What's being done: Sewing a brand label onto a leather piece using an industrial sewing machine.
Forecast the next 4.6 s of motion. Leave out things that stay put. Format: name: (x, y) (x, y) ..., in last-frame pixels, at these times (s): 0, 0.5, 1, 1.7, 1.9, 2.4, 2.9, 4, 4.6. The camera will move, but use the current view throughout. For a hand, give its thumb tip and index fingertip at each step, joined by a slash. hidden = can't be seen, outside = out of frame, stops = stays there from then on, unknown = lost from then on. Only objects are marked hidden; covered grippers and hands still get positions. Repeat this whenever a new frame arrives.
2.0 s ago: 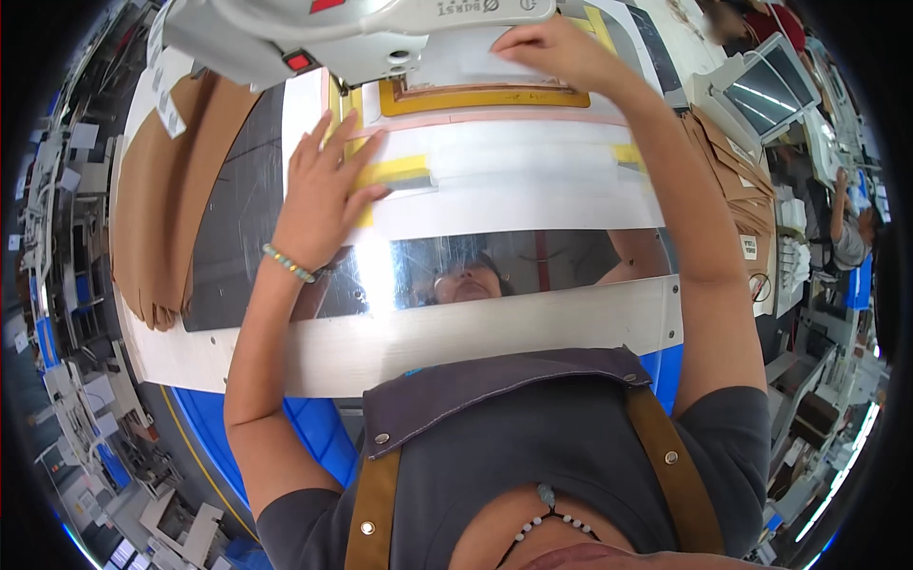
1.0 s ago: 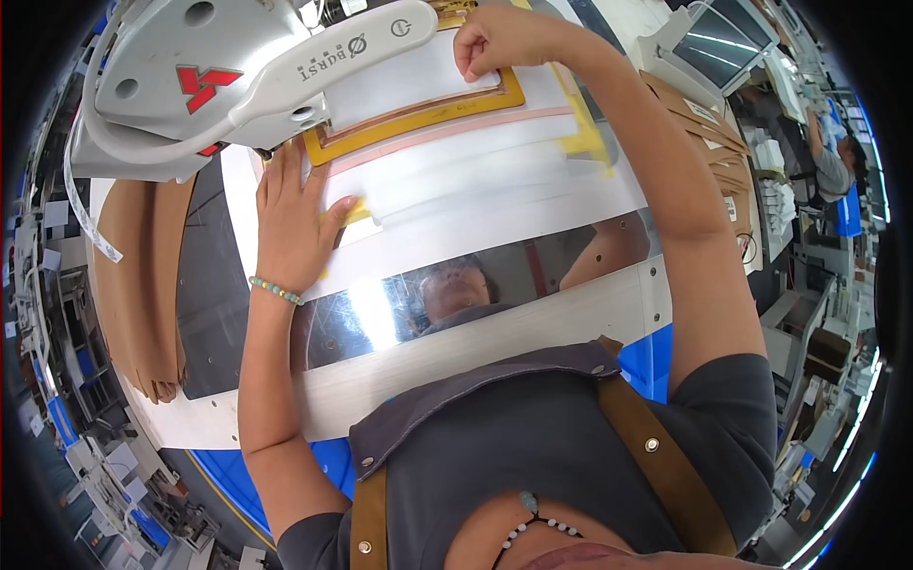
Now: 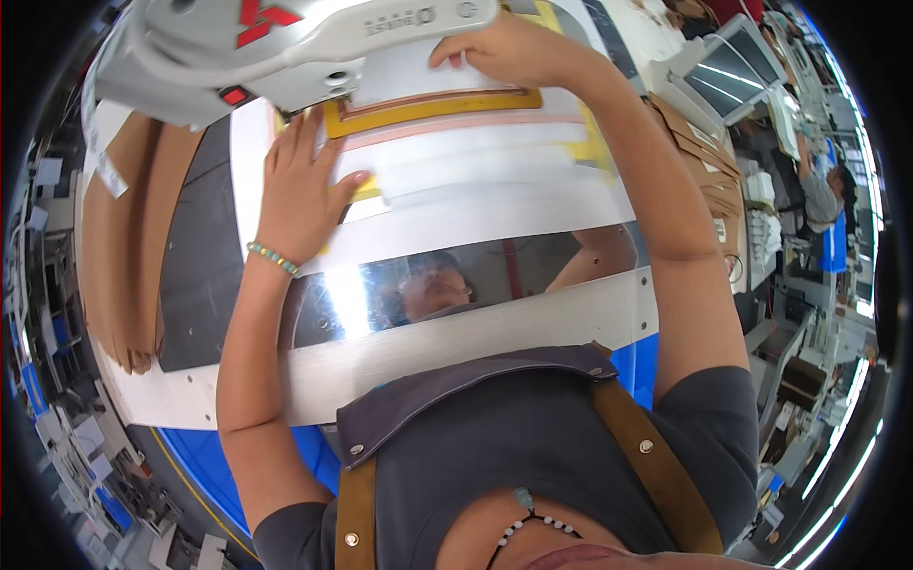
large brown leather panel: (140, 228) (140, 228) (120, 245) (193, 221) (200, 216) (268, 165) (434, 70) (438, 71) (432, 86)
left hand: (361, 172)/(336, 129) (357, 166)/(335, 120) (177, 203)/(176, 202) (242, 251)/(240, 235) (209, 308)/(205, 293) (193, 263)/(190, 245) (295, 165)/(306, 135) (302, 187)/(302, 144) (301, 182)/(290, 144)
right hand: (473, 57)/(444, 69) (458, 82)/(418, 75) (529, 68)/(506, 58) (327, 188)/(313, 178) (333, 182)/(324, 175) (436, 139)/(429, 135) (588, 122)/(584, 119) (574, 143)/(568, 103) (589, 138)/(580, 106)

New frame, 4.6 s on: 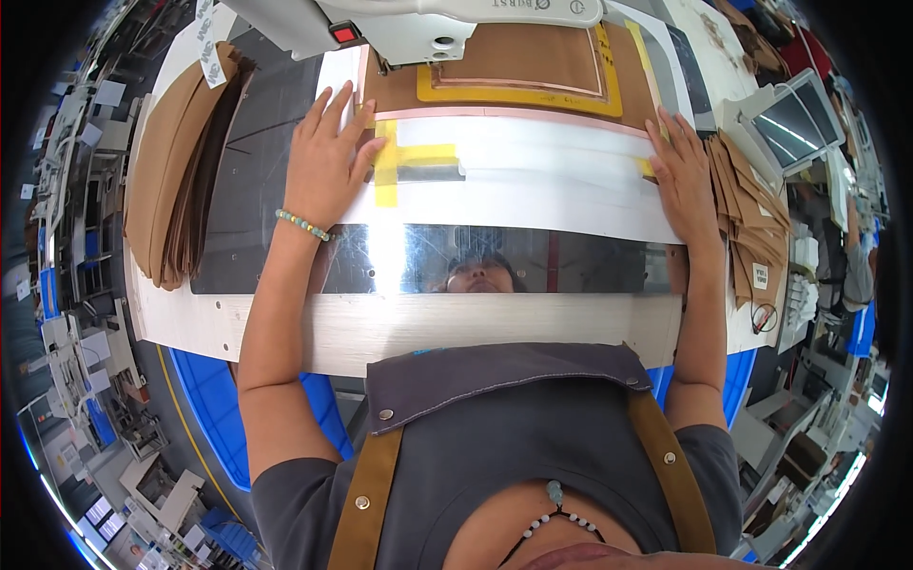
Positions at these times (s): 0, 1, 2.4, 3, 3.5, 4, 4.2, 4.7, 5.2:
left hand: (378, 138)/(374, 101) (364, 136)/(372, 103) (421, 62)/(442, 39) (428, 60)/(443, 37) (404, 65)/(416, 39) (413, 62)/(424, 41) (397, 54)/(413, 32) (396, 49)/(429, 28) (415, 43)/(433, 13)
right hand: (656, 156)/(652, 125) (780, 163)/(778, 152) (512, 52)/(497, 48) (503, 55)/(499, 52) (474, 83)/(446, 84) (473, 85)/(444, 83) (470, 87)/(445, 84) (475, 79)/(449, 79) (464, 84)/(444, 81)

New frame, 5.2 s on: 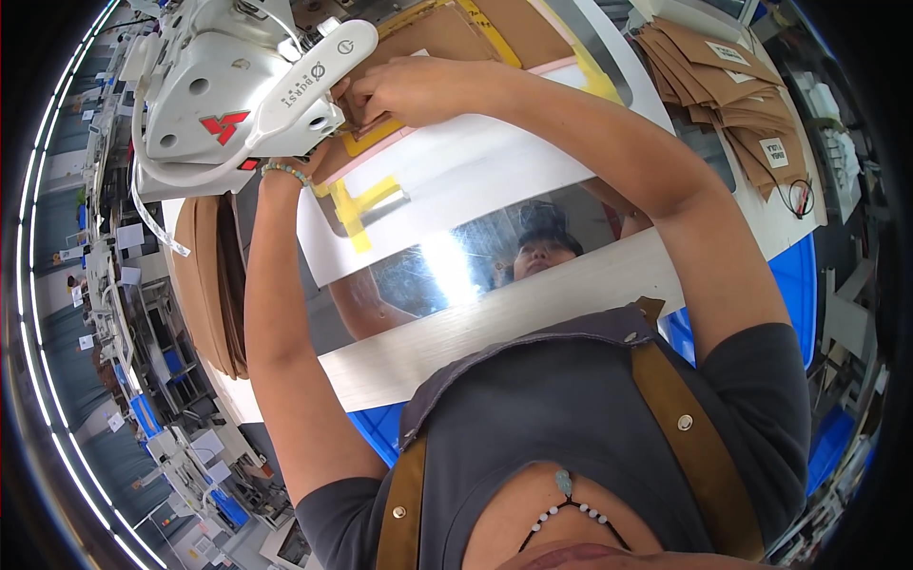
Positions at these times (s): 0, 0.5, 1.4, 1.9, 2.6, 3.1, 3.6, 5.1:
large brown leather panel: (449, 40) (437, 96) (439, 136) (449, 137) (442, 139) (417, 148) (397, 158) (335, 200)
small brown leather piece with white brand label: (414, 64) (419, 100) (446, 136) (445, 137) (441, 140) (423, 150) (401, 155) (334, 193)
left hand: (334, 106)/(332, 72) (327, 139)/(325, 120) (374, 188)/(383, 164) (408, 175)/(410, 140) (399, 180)/(401, 142) (396, 179)/(387, 146) (421, 170)/(418, 137) (385, 235)/(386, 196)
right hand: (388, 120)/(371, 126) (390, 101)/(367, 107) (424, 128)/(401, 137) (523, 87)/(486, 75) (520, 97)/(488, 84) (498, 105)/(480, 96) (475, 115)/(451, 106) (419, 151)/(387, 150)

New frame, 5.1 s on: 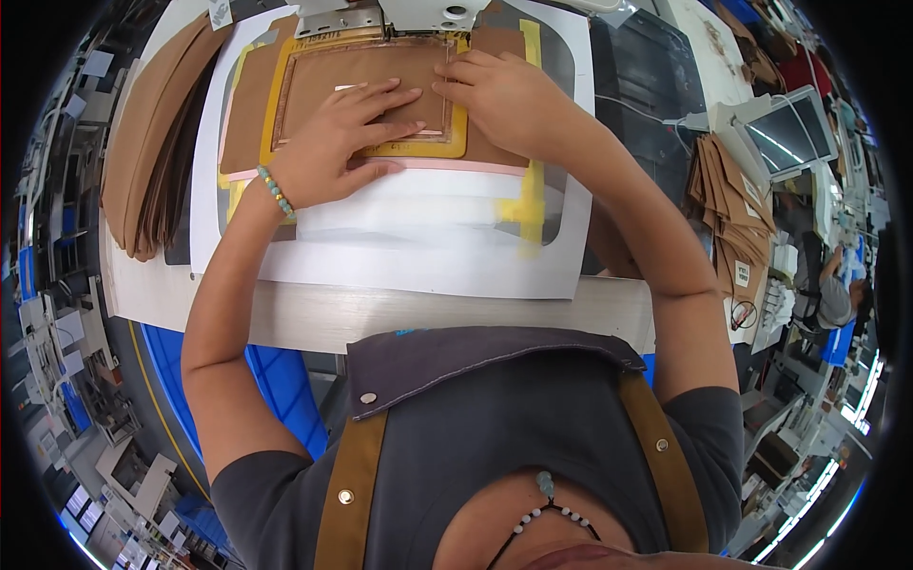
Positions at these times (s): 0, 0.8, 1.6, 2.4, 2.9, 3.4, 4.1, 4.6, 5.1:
large brown leather panel: (368, 97) (368, 81) (372, 44) (383, 37) (396, 42) (475, 45) (292, 90) (189, 340) (235, 368)
small brown leather piece with white brand label: (362, 91) (362, 81) (369, 44) (369, 37) (385, 36) (483, 36) (292, 77) (202, 353) (251, 369)
left hand: (389, 162)/(416, 125) (393, 143)/(423, 114) (407, 88)/(430, 68) (255, 57)/(257, 41) (271, 56)/(270, 36) (343, 28)/(343, 36) (147, 146)/(142, 162) (219, 410)/(198, 395) (255, 410)/(245, 413)
right hand: (471, 104)/(441, 83) (468, 136)/(448, 121) (531, 96)/(512, 80) (541, 84)/(531, 66) (461, 106)/(459, 95) (484, 134)/(498, 124) (524, 127)/(524, 121) (527, 94)/(529, 98) (629, 72)/(614, 57)

